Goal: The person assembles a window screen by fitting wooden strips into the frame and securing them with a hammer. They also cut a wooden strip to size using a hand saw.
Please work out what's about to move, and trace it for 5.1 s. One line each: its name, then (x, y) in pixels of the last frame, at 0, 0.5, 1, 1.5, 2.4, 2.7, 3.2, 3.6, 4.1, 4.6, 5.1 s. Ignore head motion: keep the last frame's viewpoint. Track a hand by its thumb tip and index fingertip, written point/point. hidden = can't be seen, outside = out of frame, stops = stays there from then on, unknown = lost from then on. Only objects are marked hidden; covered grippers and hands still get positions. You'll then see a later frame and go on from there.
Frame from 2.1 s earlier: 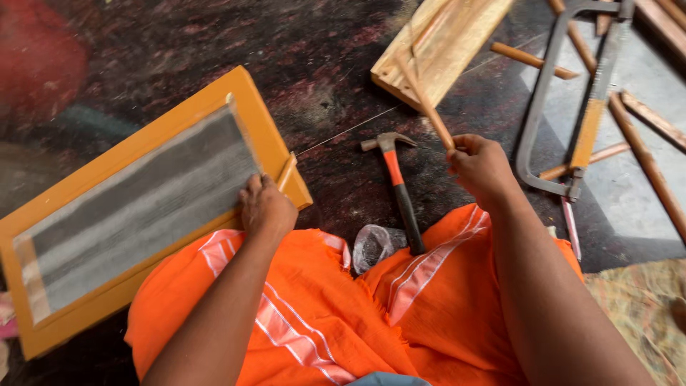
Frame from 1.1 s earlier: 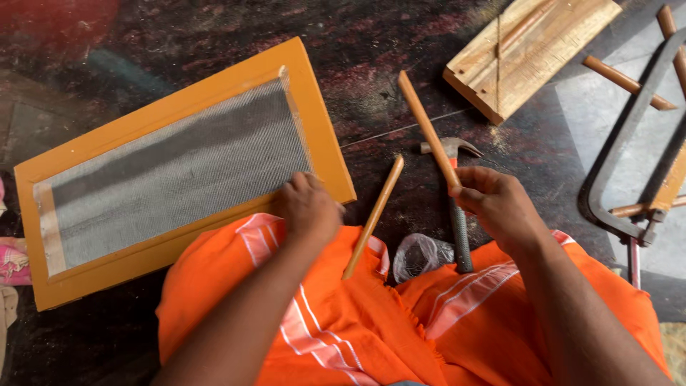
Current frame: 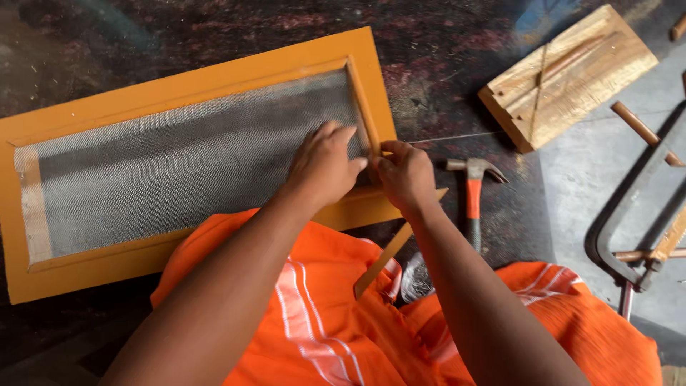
mitred wooden strip: (367, 116) (356, 121) (355, 121) (355, 127) (360, 130) stops
claw hammer with orange and black handle: (473, 206) (473, 206) (473, 206) (473, 206) (495, 221) (489, 214) (496, 214) (523, 191) (463, 193) (420, 140) (380, 107)
small nail: hidden hidden hidden hidden (246, 170) (233, 170) (238, 158) (337, 78) (349, 82) (345, 82) (341, 81)
left hand: (364, 163)/(352, 125) (365, 145)/(353, 100) (371, 151)/(354, 103) (371, 151)/(351, 98) (359, 160)/(350, 142) (232, 176)/(233, 160) (224, 162)/(238, 158) (343, 78)/(340, 78) (353, 81)/(351, 84) stops
right hand: (380, 159)/(381, 149) (362, 169)/(370, 141) (372, 180)/(377, 151) (390, 188)/(390, 170) (476, 264)/(505, 262) (476, 258)/(510, 241) (485, 251)/(498, 262) (499, 242)/(493, 231) (456, 240)/(454, 237) (422, 195)/(433, 154) (389, 159)/(389, 109)

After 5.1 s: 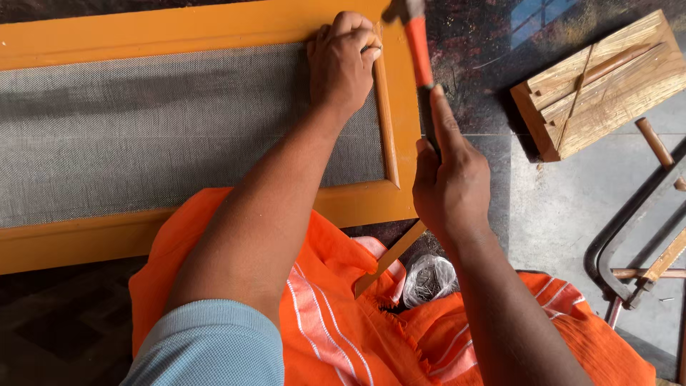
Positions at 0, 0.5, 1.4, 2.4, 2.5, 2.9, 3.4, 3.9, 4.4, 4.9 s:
claw hammer with orange and black handle: (426, 86) (454, 106) (450, 104) (480, 64) (463, 85) (425, 94) (530, 207) (534, 212) (511, 211) (478, 202)
left hand: (380, 52)/(376, 52) (386, 64)/(375, 44) (390, 86)/(361, 14) (390, 80)/outside (390, 79)/outside (388, 81)/outside (424, 183)/(417, 176) (421, 269)/(425, 270) (450, 255)/(442, 251) (449, 255)/(442, 244)
right hand: (423, 147)/(440, 89) (448, 164)/(469, 112) (450, 168)/(470, 113) (456, 136)/(482, 90) (440, 143)/(453, 93) (421, 158)/(424, 105) (513, 252)/(538, 209) (519, 253)/(540, 213) (490, 256)/(516, 211) (460, 252)/(484, 201)

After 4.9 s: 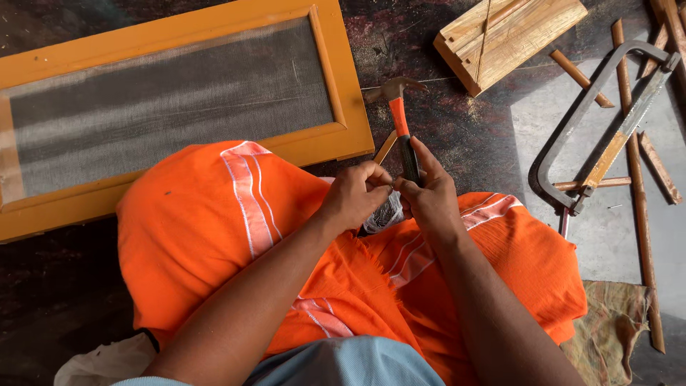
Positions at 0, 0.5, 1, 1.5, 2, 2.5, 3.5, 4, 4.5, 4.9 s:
orange wooden window screen frame: (166, 109) (166, 109) (166, 109) (166, 109) (166, 109) (166, 109) (166, 109) (166, 109) (156, 91) (205, 75)
claw hammer with orange and black handle: (404, 136) (401, 133) (396, 134) (379, 126) (367, 134) (383, 132) (366, 141) (384, 139) (462, 113) (483, 102)
small nail: (392, 187) (363, 137) (337, 95) (336, 95) (334, 101) hidden hidden hidden hidden hidden
left hand: (390, 186)/(387, 181) (362, 135)/(362, 130) (334, 95)/(334, 95) (333, 96)/(333, 92) (333, 98)/(331, 92) (347, 132)/(334, 91) (325, 147)/(328, 89) (328, 150)/(312, 71) (323, 160)/(309, 108) (348, 108)/(338, 69)
right hand: (397, 180)/(414, 138) (393, 179)/(413, 135) (395, 181)/(407, 139) (385, 169)/(388, 129) (378, 172)/(376, 131) (388, 175)/(390, 138) (382, 176)/(383, 138) (392, 171)/(391, 135) (445, 158)/(465, 121) (470, 141)/(492, 111)

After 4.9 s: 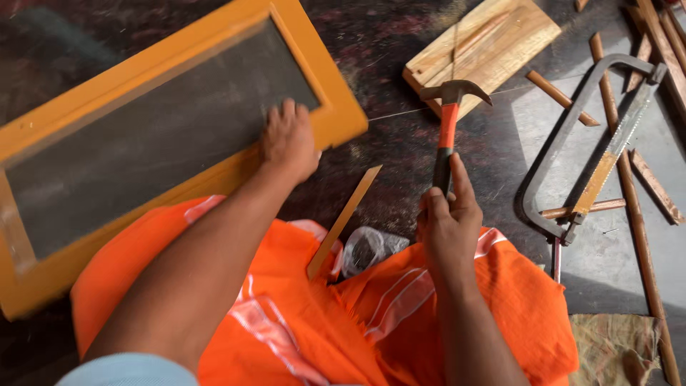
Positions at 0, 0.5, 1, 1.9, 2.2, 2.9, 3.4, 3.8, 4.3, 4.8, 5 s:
orange wooden window screen frame: (166, 145) (258, 100) (218, 100) stops
mitred wooden strip: (344, 219) (344, 219) (325, 195) (91, 160) (103, 183) (95, 188) (87, 196) (105, 195) (107, 197) (93, 196) (91, 198)
claw hammer with orange and black handle: (445, 148) (492, 138) (463, 168) (430, 185) (425, 176) (410, 172) (399, 175) (400, 176) (397, 180) (393, 174) (393, 171)
left hand: (318, 155)/(302, 118) (417, 114)/(400, 97) (324, 183)/(321, 185) (80, 153)/(93, 153) (89, 166)/(95, 167) (93, 179)/(81, 181) (93, 184)/(71, 182) (108, 184)/(85, 182) (109, 188)/(89, 182) (99, 188)/(79, 177) (109, 203)/(78, 168)
right hand: (434, 191)/(457, 155) (470, 185)/(502, 150) (451, 205)/(472, 170) (428, 211)/(445, 180) (425, 211)/(441, 182) (413, 212)/(430, 182) (404, 214)/(419, 183) (403, 214)/(418, 184) (399, 216)/(416, 187) (397, 211)/(412, 180) (396, 210)/(412, 178)

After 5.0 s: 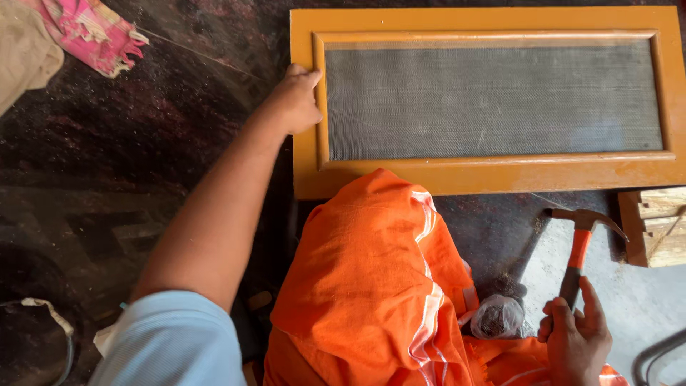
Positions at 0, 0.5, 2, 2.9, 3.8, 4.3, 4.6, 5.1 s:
claw hammer with orange and black handle: (575, 268) (566, 266) (603, 269) (605, 271) (478, 182) (405, 107) (363, 80) (344, 69)
small nail: hidden hidden hidden (528, 288) (327, 58) stops
left hand: (321, 114)/(321, 66) (324, 137)/(324, 86) (466, 304)/(469, 300) (526, 286)/(527, 288) (324, 58)/(323, 57) stops
right hand: (559, 302)/(584, 285) (553, 292)/(573, 274) (587, 295)/(605, 277) (588, 297)/(601, 279) (471, 235)/(491, 199) (409, 158)/(422, 118) (374, 126)/(378, 87) (358, 109)/(349, 70)

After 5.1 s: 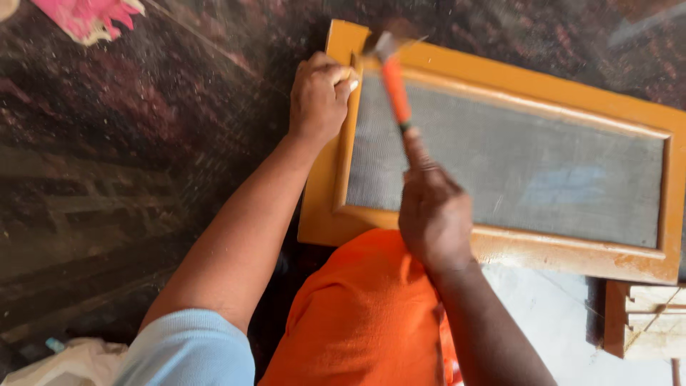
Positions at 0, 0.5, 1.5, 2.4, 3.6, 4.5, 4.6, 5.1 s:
claw hammer with orange and black handle: (405, 124) (411, 139) (463, 179) (434, 148) (437, 105) (463, 135) (471, 145) (455, 175)
left hand: (352, 84)/(351, 80) (352, 83)/(351, 78) (365, 101)/(362, 70) (355, 141)/(351, 61) (356, 149)/(333, 53) (360, 145)/(330, 70) (362, 125)/(336, 85) (381, 227)/(399, 182)
right hand: (411, 173)/(413, 130) (417, 188)/(424, 148) (461, 232)/(473, 195) (441, 201)/(450, 155) (432, 160)/(449, 124) (435, 193)/(445, 178) (432, 212)/(447, 192) (377, 251)/(413, 245)

